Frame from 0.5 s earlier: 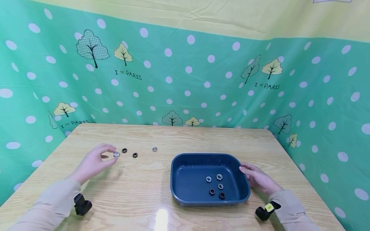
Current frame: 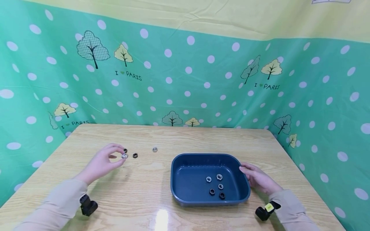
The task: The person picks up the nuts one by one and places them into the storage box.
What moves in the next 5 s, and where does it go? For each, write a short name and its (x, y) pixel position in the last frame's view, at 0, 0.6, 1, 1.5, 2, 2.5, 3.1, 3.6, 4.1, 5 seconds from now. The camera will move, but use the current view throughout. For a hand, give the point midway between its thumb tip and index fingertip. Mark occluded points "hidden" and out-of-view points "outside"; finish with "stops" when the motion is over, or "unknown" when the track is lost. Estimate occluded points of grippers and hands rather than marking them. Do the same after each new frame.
silver hex nut: (125, 156) (131, 156) (139, 155) (145, 154) (152, 152) (161, 149) (176, 143) (189, 140) (198, 140) (210, 143)
left hand: (121, 160) (128, 160) (136, 159) (142, 158) (149, 155) (159, 152) (174, 146) (187, 143) (197, 143) (208, 146)

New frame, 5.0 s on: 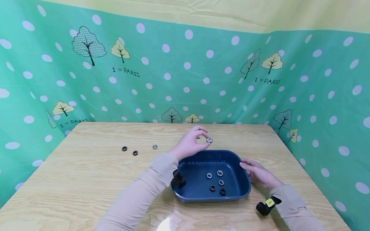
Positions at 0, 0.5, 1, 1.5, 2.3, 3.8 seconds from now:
silver hex nut: (209, 140) (213, 151) (215, 160) (211, 170) (204, 174) (200, 173)
left hand: (207, 143) (211, 154) (213, 164) (208, 173) (201, 177) (197, 176)

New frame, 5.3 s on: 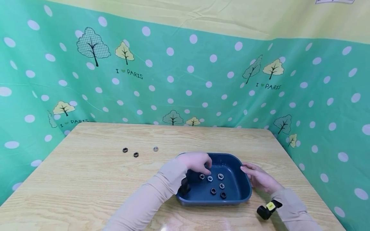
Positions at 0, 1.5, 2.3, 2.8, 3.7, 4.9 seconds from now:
left hand: (209, 173) (168, 158) (138, 162) (124, 157) (118, 150) (120, 152)

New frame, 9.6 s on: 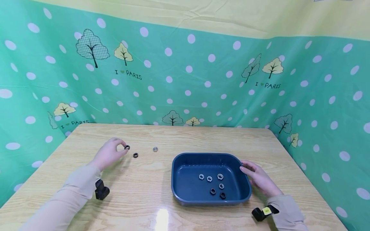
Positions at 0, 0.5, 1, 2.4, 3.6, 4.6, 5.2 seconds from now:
black hex nut: (127, 148) (128, 149) (129, 150) (143, 150) (164, 142) (191, 140) (205, 139)
left hand: (123, 150) (124, 151) (126, 152) (140, 151) (160, 144) (189, 143) (204, 142)

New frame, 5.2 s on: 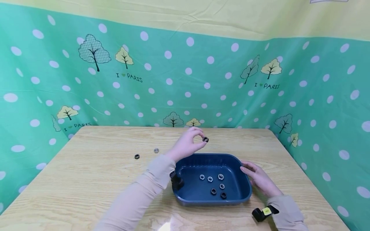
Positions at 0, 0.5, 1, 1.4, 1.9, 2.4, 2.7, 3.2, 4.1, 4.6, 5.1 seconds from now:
black hex nut: (205, 139) (207, 143) (210, 148) (214, 155) (215, 169) (210, 176) (208, 180) (206, 183) (204, 185) stops
left hand: (204, 142) (205, 145) (208, 150) (213, 159) (213, 173) (208, 180) (205, 183) (203, 186) (201, 188) (202, 188) (208, 181)

